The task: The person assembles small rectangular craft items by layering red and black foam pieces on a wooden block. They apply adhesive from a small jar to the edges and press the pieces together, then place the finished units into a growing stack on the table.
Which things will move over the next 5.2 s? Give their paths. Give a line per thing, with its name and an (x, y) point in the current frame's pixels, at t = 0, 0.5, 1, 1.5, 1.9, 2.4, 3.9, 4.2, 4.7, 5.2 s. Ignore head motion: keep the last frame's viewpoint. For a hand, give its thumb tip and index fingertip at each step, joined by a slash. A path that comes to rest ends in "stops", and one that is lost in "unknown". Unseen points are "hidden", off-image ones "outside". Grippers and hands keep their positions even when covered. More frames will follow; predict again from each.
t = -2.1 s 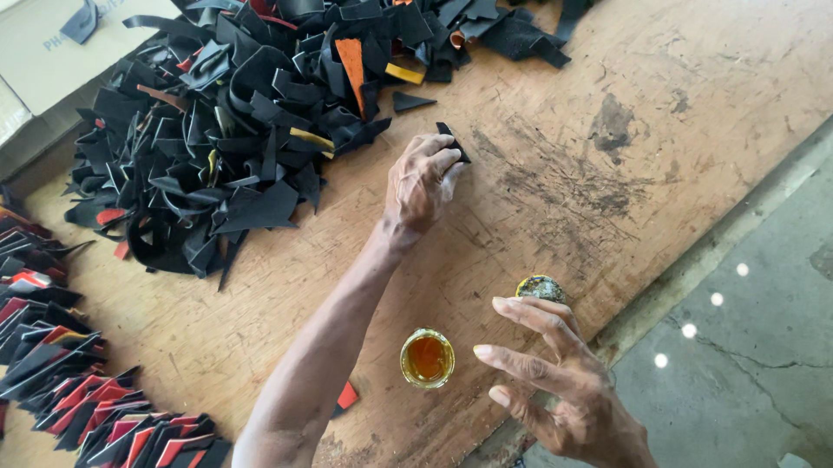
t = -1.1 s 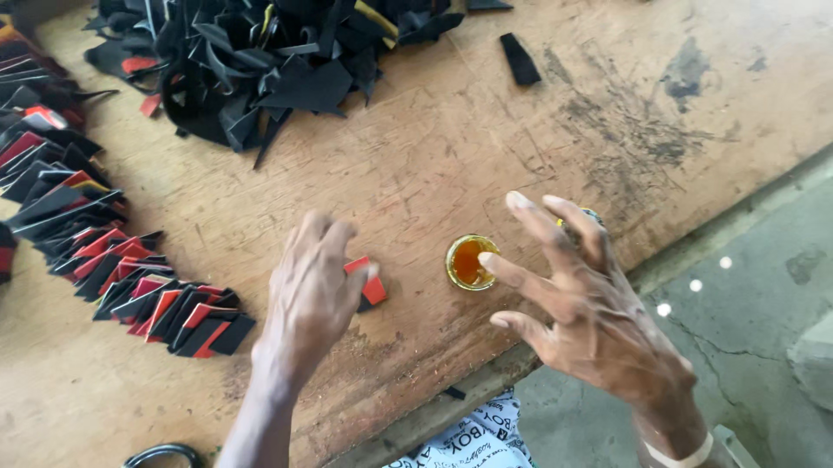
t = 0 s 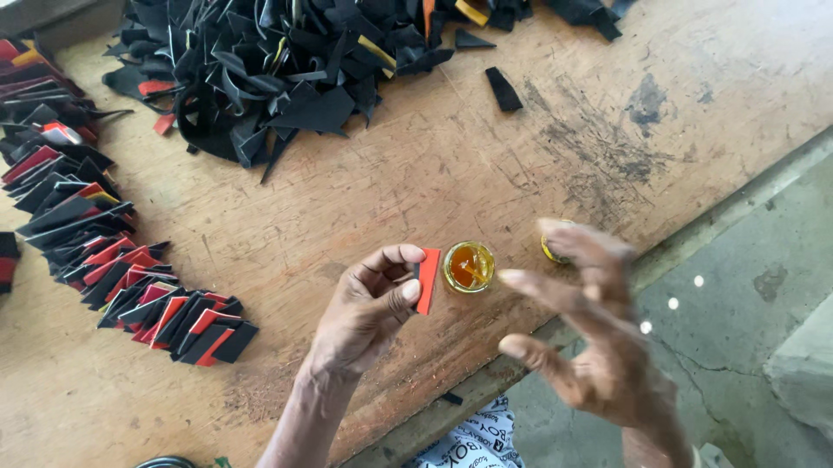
red and black foam piece: (426, 281) (447, 287) (450, 284) (452, 286) (508, 108) (527, 90) (490, 98) stops
left hand: (413, 286)/(417, 258) (434, 292)/(441, 261) (434, 289)/(442, 258) (446, 288)/(441, 257) (499, 126)/(507, 113) (519, 106)/(527, 91) (193, 391)/(161, 361) (198, 388)/(167, 366) (206, 388)/(165, 361) (202, 400)/(174, 361)
right hand: (500, 340)/(507, 282) (464, 362)/(475, 266) (460, 352)/(470, 285) (511, 259)/(558, 191) (530, 255)/(561, 223) (522, 256)/(552, 219) (242, 356)/(198, 298) (238, 355)/(206, 295) (232, 360)/(210, 299) (233, 360)/(209, 298)

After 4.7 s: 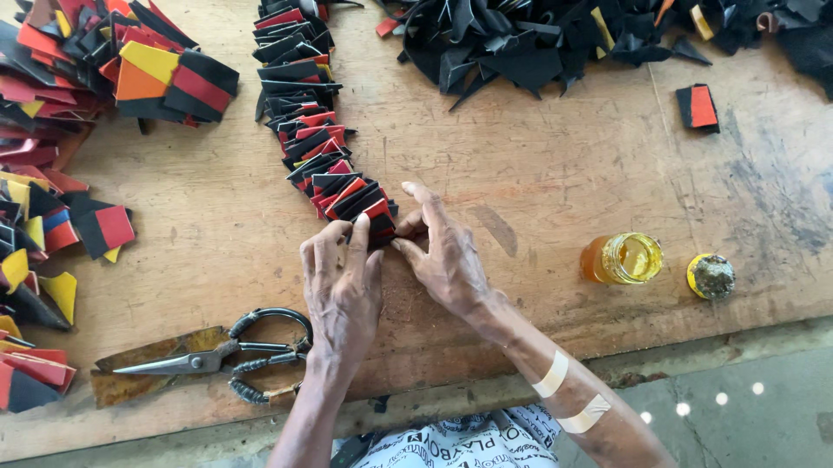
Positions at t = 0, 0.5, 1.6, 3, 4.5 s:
black foam piece: (381, 233) (384, 233) (395, 243) (539, 248) (608, 273)
red and black foam piece: (381, 225) (383, 226) (404, 237) hidden hidden
left hand: (375, 255)/(362, 217) (364, 265)/(367, 220) (388, 256)/(394, 235) (532, 255)/(528, 234) (584, 269)/(594, 237)
right hand: (395, 244)/(407, 183) (396, 244)/(407, 182) (478, 268)/(483, 211) (648, 332)/(670, 301) (633, 271)/(692, 219)

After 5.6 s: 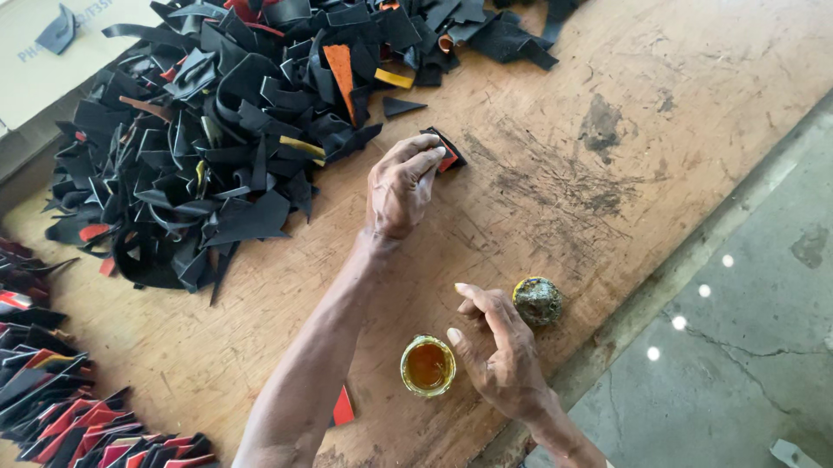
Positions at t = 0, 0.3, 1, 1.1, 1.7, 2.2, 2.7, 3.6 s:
black foam piece: (436, 153) (435, 161) (396, 204) stops
red and black foam piece: (342, 408) (342, 408) (319, 439) (326, 436) (338, 435) (358, 436) (355, 436) (345, 323)
left hand: (437, 165)/(441, 151) (418, 176)/(435, 156) (342, 437)/(308, 416) (345, 432)/(314, 414) (342, 434)/(337, 406) (352, 437)/(359, 398) (351, 435)/(356, 397) (353, 325)/(343, 322)
right hand: (452, 331)/(462, 284) (455, 326)/(462, 281) (455, 440)/(438, 383) (444, 433)/(427, 377) (435, 416)/(416, 374) outside/(382, 448) outside (461, 390)/(459, 362)

